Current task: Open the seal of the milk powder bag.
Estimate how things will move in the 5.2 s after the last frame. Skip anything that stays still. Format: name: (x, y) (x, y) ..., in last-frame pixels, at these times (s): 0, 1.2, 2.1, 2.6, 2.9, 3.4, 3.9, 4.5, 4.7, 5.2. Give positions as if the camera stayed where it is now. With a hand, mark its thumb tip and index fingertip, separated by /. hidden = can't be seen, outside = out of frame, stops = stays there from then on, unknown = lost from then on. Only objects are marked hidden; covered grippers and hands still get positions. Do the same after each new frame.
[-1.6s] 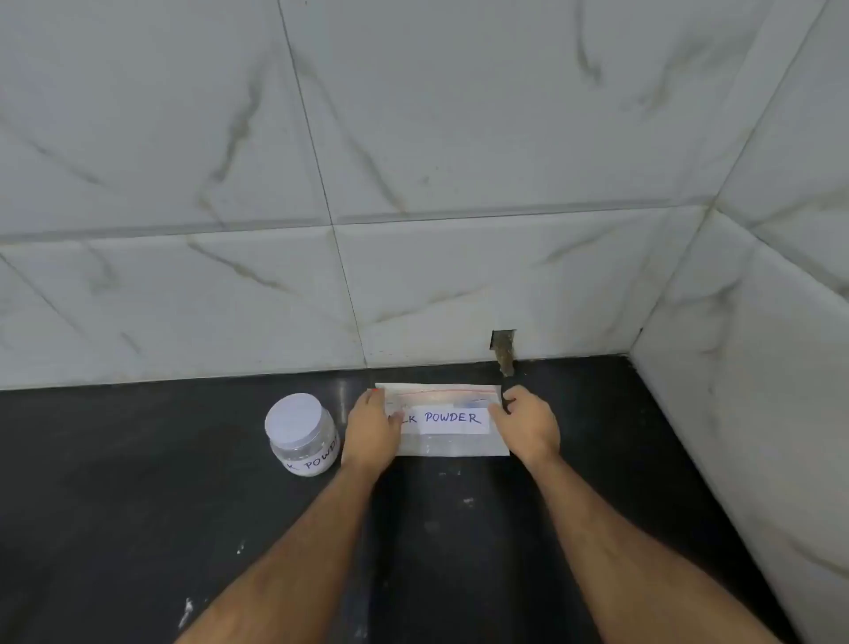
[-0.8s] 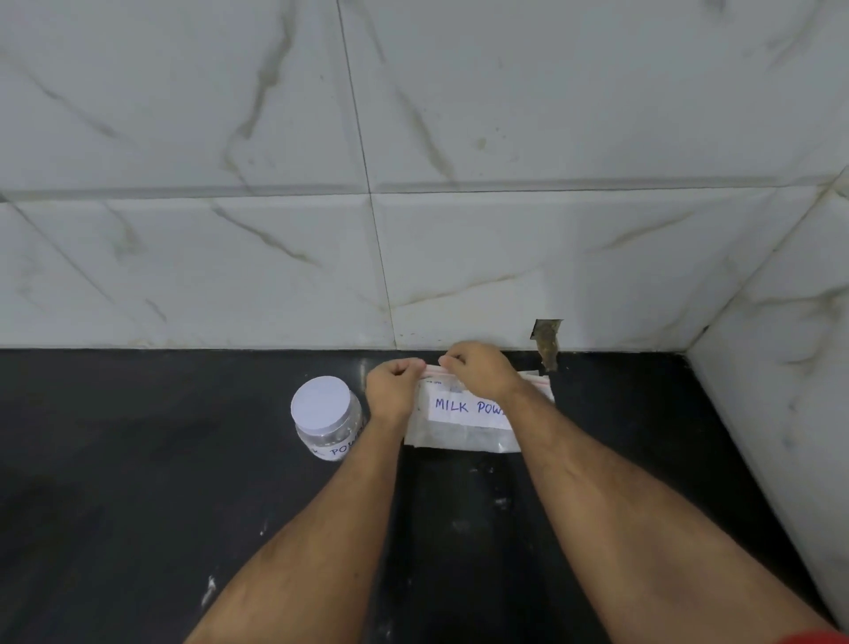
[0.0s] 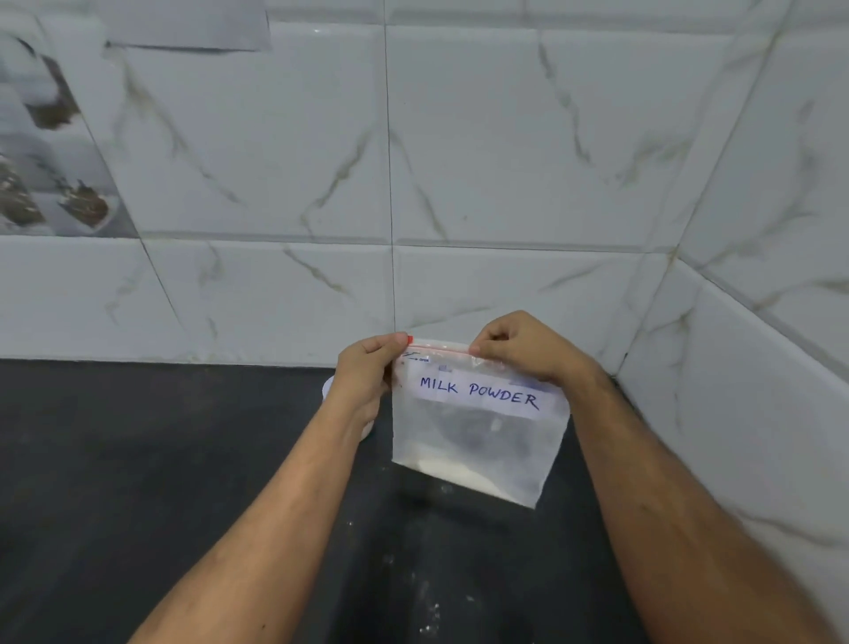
clear zip bag of milk powder: (475, 425) (469, 479) (468, 477) (468, 470) (465, 470) (463, 464) (459, 450) (453, 439) (448, 440) (447, 439)
left hand: (405, 340)/(412, 341) (405, 386)/(412, 390) (402, 384)/(405, 395) (393, 381)/(392, 396) (387, 383)/(387, 399) (384, 381)/(385, 396) (375, 375)/(379, 391) (371, 365)/(374, 378) (371, 364)/(375, 368) (370, 361)/(362, 362)
right hand: (472, 350)/(473, 357) (414, 391)/(419, 397) (421, 386)/(423, 394) (442, 384)/(443, 391) (453, 388)/(456, 394) (479, 387)/(481, 393) (515, 387)/(518, 395) (535, 399)/(548, 410) (505, 399)/(522, 412) (469, 395)/(467, 404)

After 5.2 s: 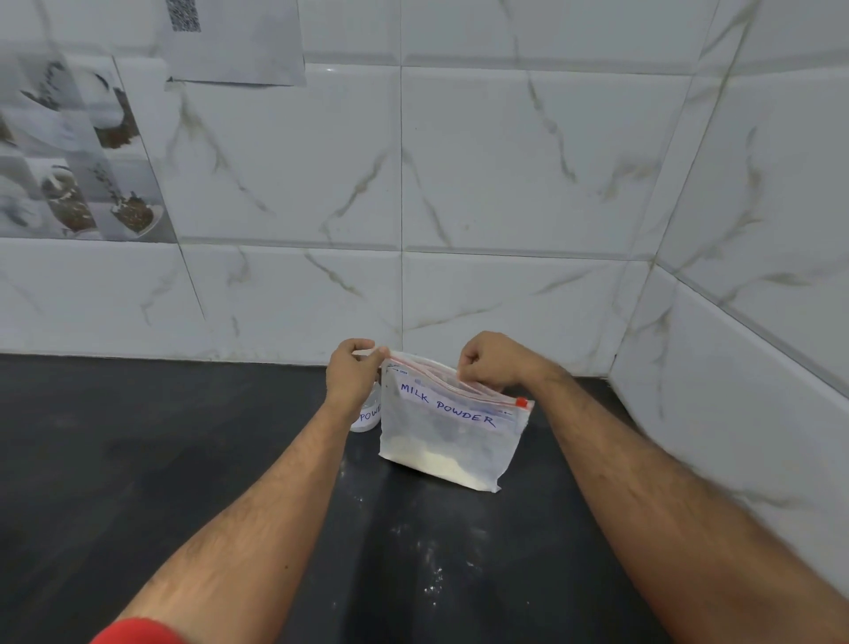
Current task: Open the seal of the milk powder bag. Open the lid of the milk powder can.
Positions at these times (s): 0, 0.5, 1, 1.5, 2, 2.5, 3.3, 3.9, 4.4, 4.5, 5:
clear zip bag of milk powder: (450, 422) (468, 418) (469, 394) (493, 384) (483, 416) (479, 410) (488, 412) stops
clear labelled jar: (367, 413) (367, 413) (367, 413) (367, 413) (367, 413) (367, 413) (367, 413) (360, 403) (336, 435) (328, 440) (314, 447)
white round jar lid: (349, 378) (349, 378) (349, 378) (349, 378) (349, 378) (349, 378) (349, 378) (352, 371) (330, 391) (331, 390) (317, 401)
left hand: (384, 345)/(376, 348) (418, 375)/(411, 385) (406, 343)/(405, 346) (447, 333)/(448, 335) (468, 358)/(445, 369) (423, 356)/(411, 364) (336, 419)/(327, 391) (344, 403)/(341, 400) (325, 370)/(341, 382) (335, 375)/(349, 390) (330, 389)/(326, 388)
right hand: (470, 375)/(469, 383) (503, 352)/(498, 353) (534, 332)/(518, 333) (545, 329)/(532, 328) (506, 361)/(516, 374) (471, 316)/(478, 317) (372, 424)/(388, 392) (354, 418)/(373, 390) (331, 442)/(345, 432) (321, 444)/(334, 436) (289, 458)/(331, 430)

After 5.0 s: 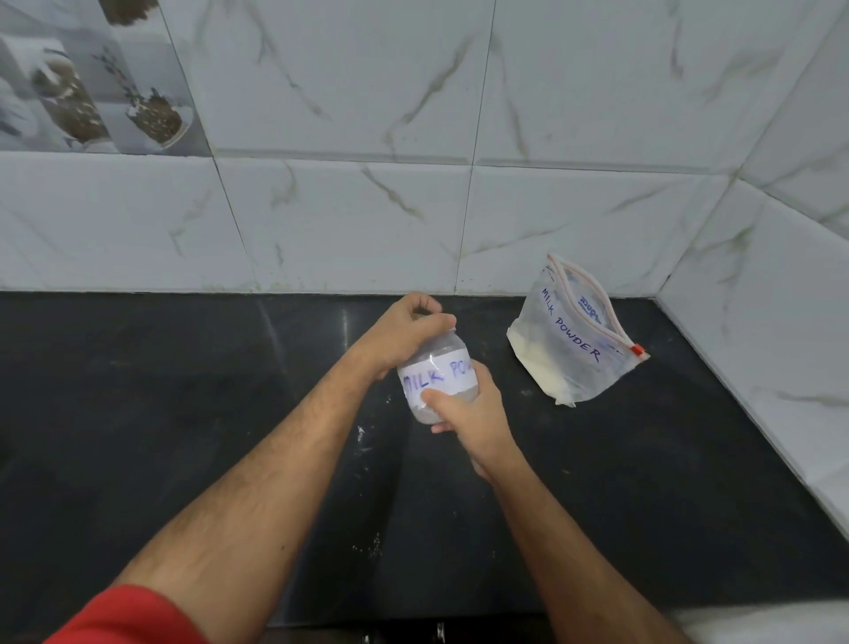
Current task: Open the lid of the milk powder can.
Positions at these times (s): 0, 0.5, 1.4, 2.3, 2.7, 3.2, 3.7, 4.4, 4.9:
clear labelled jar: (438, 378) (427, 388) (433, 396) (428, 402) (433, 401) (449, 399) (437, 418) (437, 431) (394, 412)
white round jar lid: (435, 332) (422, 340) (427, 347) (425, 350) (425, 352) (392, 369) (323, 422) (323, 435) (315, 436)
left hand: (454, 320)/(441, 319) (433, 309)/(425, 337) (410, 356)/(398, 327) (437, 369)/(427, 321) (452, 362)/(415, 344) (400, 338)/(408, 364) (319, 432)/(317, 423) (320, 439)/(298, 424) (366, 445)/(376, 408)
right hand: (419, 390)/(447, 360) (413, 398)/(435, 366) (411, 416)/(451, 368) (407, 429)/(445, 375) (409, 436)/(447, 378) (427, 437)/(463, 388) (418, 447)/(457, 399) (416, 461)/(455, 417) (374, 450)/(409, 403)

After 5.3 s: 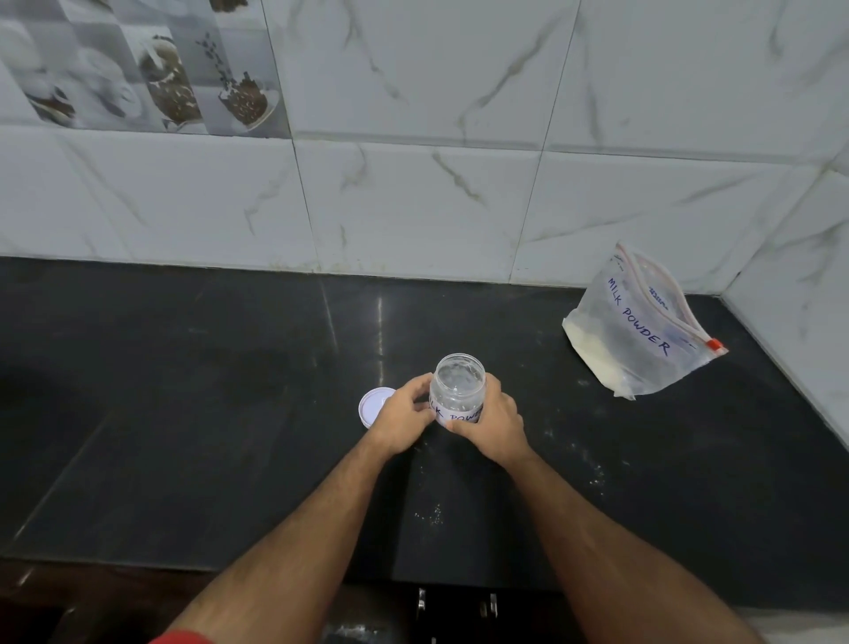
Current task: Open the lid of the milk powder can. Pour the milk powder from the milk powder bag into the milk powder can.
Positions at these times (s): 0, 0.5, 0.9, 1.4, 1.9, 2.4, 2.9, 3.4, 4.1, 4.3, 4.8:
clear zip bag of milk powder: (637, 327) (637, 327) (603, 338) (620, 341) (643, 315) (637, 331) (633, 346) (641, 350) (628, 342) (637, 332) (644, 291)
left hand: (429, 417)/(441, 382) (458, 328)/(460, 315) (583, 329)/(570, 324) (596, 322)/(594, 312) (596, 287)/(586, 294) (612, 315)/(580, 308) (602, 331)/(591, 320) (662, 362)/(584, 272) (605, 314)/(596, 321) (626, 289)/(619, 301) (637, 211)/(636, 226)
right hand: (440, 424)/(479, 379) (519, 366)/(528, 331) (635, 312)/(644, 290) (622, 324)/(627, 318) (701, 256)/(675, 254) (686, 287)/(658, 290) (683, 294)/(654, 291) (661, 302)/(636, 309) (686, 279)/(679, 285) (690, 314)/(687, 319) (653, 308)/(625, 318)

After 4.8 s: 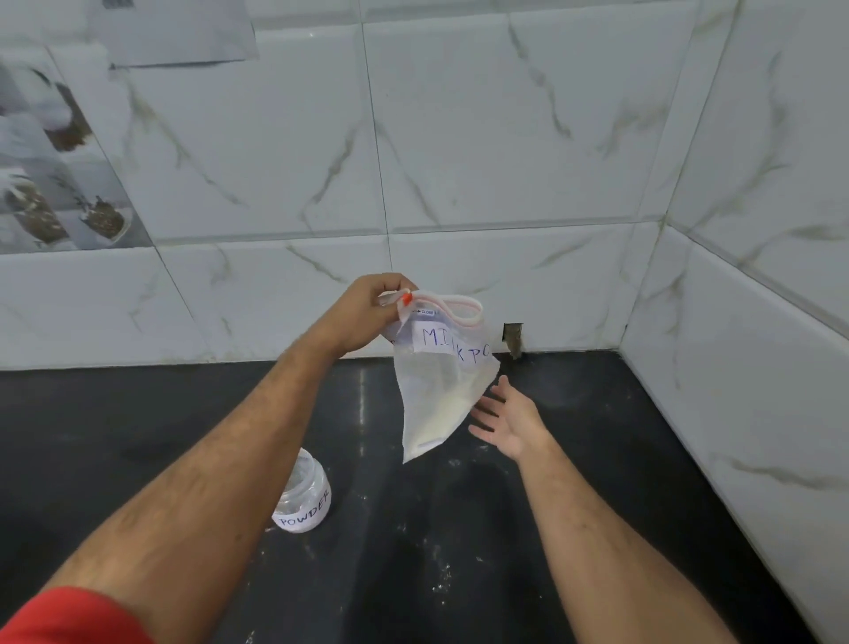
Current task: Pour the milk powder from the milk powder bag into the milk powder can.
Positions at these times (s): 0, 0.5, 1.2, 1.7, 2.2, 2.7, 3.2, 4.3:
clear zip bag of milk powder: (440, 372) (410, 372) (392, 369) (394, 380) (399, 382) (398, 376) (398, 331) (317, 347)
left hand: (413, 296)/(415, 310) (348, 320)/(350, 318) (330, 312)/(336, 323) (328, 358)/(333, 353) (325, 357)/(332, 357) (356, 320)/(361, 328) (373, 278)/(375, 288) (253, 357)/(246, 350)
right hand: (497, 379)/(482, 390) (481, 341)/(474, 341) (463, 363)/(462, 365) (453, 335)/(451, 337) (463, 334)/(459, 338) (475, 371)/(474, 370) (453, 403)/(438, 419) (425, 361)/(399, 348)

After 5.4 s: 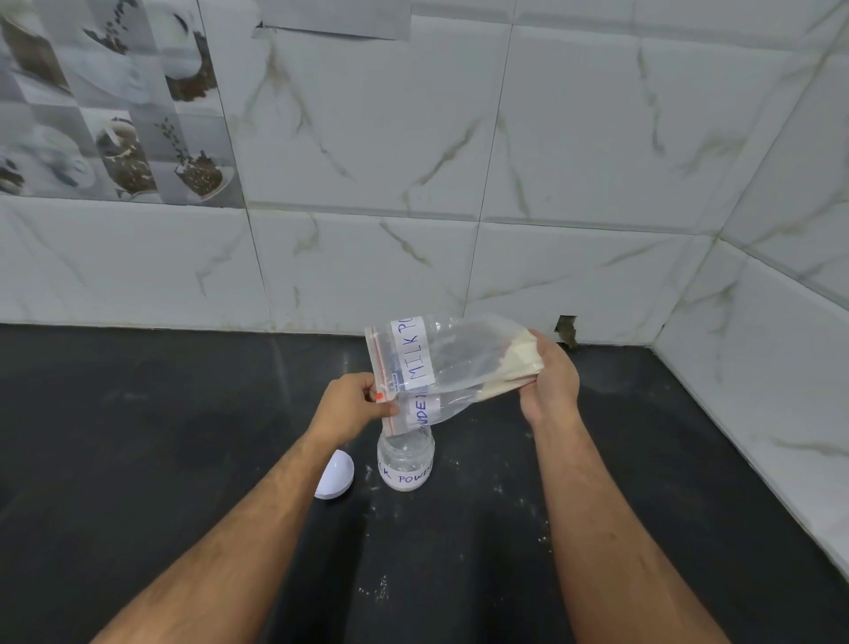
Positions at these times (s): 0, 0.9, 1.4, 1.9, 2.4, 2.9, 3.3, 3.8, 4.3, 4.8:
clear zip bag of milk powder: (448, 365) (425, 371) (432, 374) (426, 375) (421, 373) (414, 371) (419, 374) (412, 374) (389, 368) (386, 370)
left hand: (396, 411)/(383, 405) (385, 429)/(381, 427) (388, 433)/(377, 432) (391, 431)/(375, 437) (385, 435)/(373, 445) (387, 434)/(376, 441) (382, 437)/(373, 445) (399, 436)/(379, 441) (388, 435)/(378, 445) (386, 437)/(389, 433)
right hand: (532, 346)/(522, 334) (493, 312)/(482, 307) (544, 305)/(500, 316) (512, 320)/(487, 324) (476, 328)/(491, 312) (491, 313)/(474, 300) (482, 325)/(469, 326) (447, 360)/(438, 353) (421, 340)/(413, 351) (469, 334)/(438, 335)

